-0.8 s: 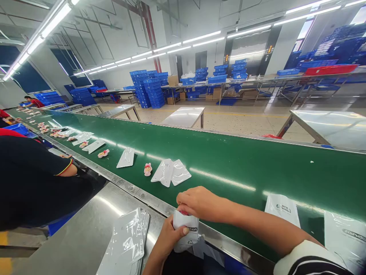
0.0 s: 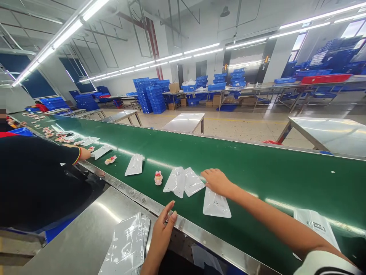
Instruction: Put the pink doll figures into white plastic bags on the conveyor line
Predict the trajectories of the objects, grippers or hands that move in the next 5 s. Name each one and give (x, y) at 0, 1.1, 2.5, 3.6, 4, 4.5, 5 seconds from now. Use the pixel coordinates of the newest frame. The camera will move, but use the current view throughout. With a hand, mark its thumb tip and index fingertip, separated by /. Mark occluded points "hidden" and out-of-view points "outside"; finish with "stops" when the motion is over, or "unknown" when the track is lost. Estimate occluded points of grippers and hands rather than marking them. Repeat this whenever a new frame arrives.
white plastic bag: (193, 182) (171, 228) (185, 185) (215, 193) stops
pink doll figure: (158, 178) (172, 187) hidden hidden hidden hidden hidden
white plastic bag: hidden hidden hidden (114, 229) (122, 220) (129, 221) (160, 187)
pink doll figure: (110, 160) (110, 160) (110, 160) (134, 174) (102, 190) (101, 211) hidden
left hand: (174, 213)/(174, 203) (167, 219)/(169, 215) (130, 221)/(121, 214) (117, 223)/(120, 221) (131, 219)/(131, 219) (139, 217)/(138, 212) (122, 227)/(113, 223)
right hand: (207, 186)/(203, 181) (167, 179)/(173, 182) (185, 176)/(190, 179) (136, 173)/(139, 173) (115, 179)/(119, 183) (124, 211)/(129, 211) (156, 175)/(163, 177)

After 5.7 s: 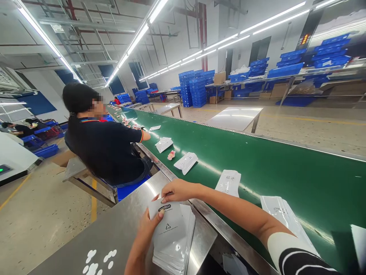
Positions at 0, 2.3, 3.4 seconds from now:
white plastic bag: (166, 218) (220, 181) hidden
white plastic bag: hidden (148, 140) (150, 171)
left hand: (165, 208)/(160, 199) (161, 236)/(157, 222) (159, 212)/(143, 200)
right hand: (162, 206)/(164, 204) (228, 173)/(232, 169) (157, 163)/(159, 166)

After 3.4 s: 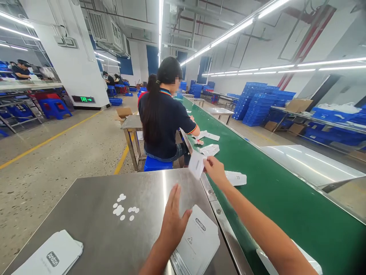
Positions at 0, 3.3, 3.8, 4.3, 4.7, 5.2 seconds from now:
white plastic bag: (197, 164) hidden hidden hidden (226, 207) (240, 225)
pink doll figure: hidden hidden (212, 170) (218, 179) (222, 195) (235, 211)

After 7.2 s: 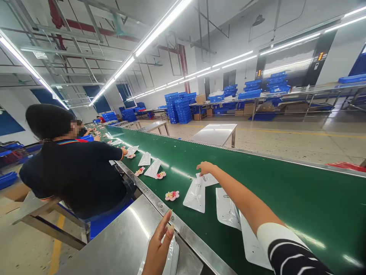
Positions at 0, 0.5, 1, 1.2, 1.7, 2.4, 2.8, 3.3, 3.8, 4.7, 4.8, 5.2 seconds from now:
white plastic bag: (208, 179) (190, 169) (166, 228) (162, 235) (175, 245) (194, 248) (219, 210) outside stops
pink doll figure: (172, 196) (172, 196) (172, 196) (180, 221) hidden hidden hidden hidden hidden hidden hidden hidden
white plastic bag: hidden hidden hidden hidden hidden hidden (163, 269) (167, 235) (190, 255) (209, 252) (221, 267) (245, 227)
pink doll figure: (161, 175) (161, 175) (161, 175) (161, 175) (161, 175) (161, 175) (161, 175) (161, 175) (204, 211) hidden hidden hidden
left hand: (171, 224)/(170, 211) (168, 211)/(163, 197) (161, 220)/(163, 214) (165, 227)/(167, 220) (184, 238)/(182, 231) (209, 243)/(209, 234) (157, 240)/(149, 237) (161, 236)/(155, 222) (190, 241)/(194, 242) (221, 258)/(219, 245) outside/(223, 245) (154, 242)/(151, 244)
right hand: (199, 173)/(199, 170) (188, 165)/(189, 166) (174, 191)/(181, 197) (186, 213)/(192, 206) (187, 226)/(179, 213) (197, 252)/(203, 254) (212, 192)/(219, 197) (174, 237)/(170, 221) (203, 208)/(195, 200) (210, 272)/(217, 264) (218, 258)/(221, 265) (237, 203)/(240, 203)

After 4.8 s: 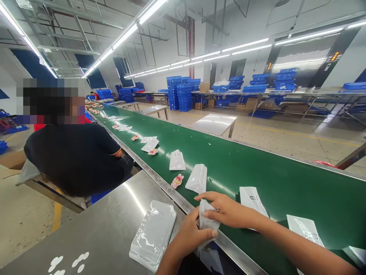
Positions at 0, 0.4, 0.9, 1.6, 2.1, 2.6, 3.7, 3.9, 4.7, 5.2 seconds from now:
white plastic bag: (208, 218) (229, 200) (270, 211) (270, 211) (270, 211) (270, 211) (270, 211) (270, 211) hidden hidden
white plastic bag: hidden (160, 226) (159, 215) (183, 224) (196, 230) (190, 191) (214, 191) stops
pink doll figure: (177, 181) (177, 181) (177, 181) (193, 192) hidden hidden hidden hidden hidden hidden
white plastic bag: hidden hidden hidden hidden hidden (173, 218) (168, 215) (169, 212) (185, 215) (217, 187)
pink doll figure: (153, 152) (153, 152) (153, 152) (153, 152) (153, 152) (153, 152) (180, 174) (185, 179) hidden hidden
left hand: (211, 228)/(210, 209) (152, 207)/(148, 208) (155, 206)/(152, 207) (187, 221)/(186, 222) (199, 226)/(196, 217) (176, 206)/(171, 196) (171, 207)/(173, 213) (174, 213)/(175, 218) (198, 217)/(197, 208) (170, 198)/(171, 190)
right hand: (205, 215)/(207, 221) (225, 183)/(228, 183) (167, 211)/(163, 198) (193, 184)/(196, 189) (188, 205)/(189, 203) (191, 180)/(195, 183) (179, 177)/(175, 175) (188, 183)/(185, 179) (186, 228)/(191, 225) (207, 172)/(210, 171)

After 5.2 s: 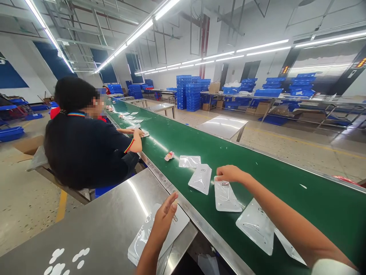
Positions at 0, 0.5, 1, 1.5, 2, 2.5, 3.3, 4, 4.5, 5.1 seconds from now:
white plastic bag: (226, 196) (233, 198) (248, 203) (248, 203) (248, 203) (248, 203) hidden hidden hidden hidden
white plastic bag: (190, 161) (192, 167) (172, 190) (165, 197) (178, 206) (187, 211) (215, 189) hidden hidden hidden
pink doll figure: (169, 156) (169, 156) (169, 156) (171, 168) (180, 197) hidden hidden hidden hidden hidden
left hand: (176, 202)/(177, 193) (171, 200)/(172, 195) (168, 187)/(169, 183) (166, 194)/(166, 194) (182, 207)/(180, 201) (197, 215)/(195, 204) (165, 256)/(159, 236) outside outside outside
right hand: (215, 177)/(219, 177) (186, 160)/(188, 160) (165, 176)/(169, 174) (172, 161)/(175, 164) (174, 181)/(180, 181) (187, 216)/(193, 219) (181, 197)/(179, 189) (155, 225)/(151, 209) (115, 274)/(100, 259) outside/(69, 272)

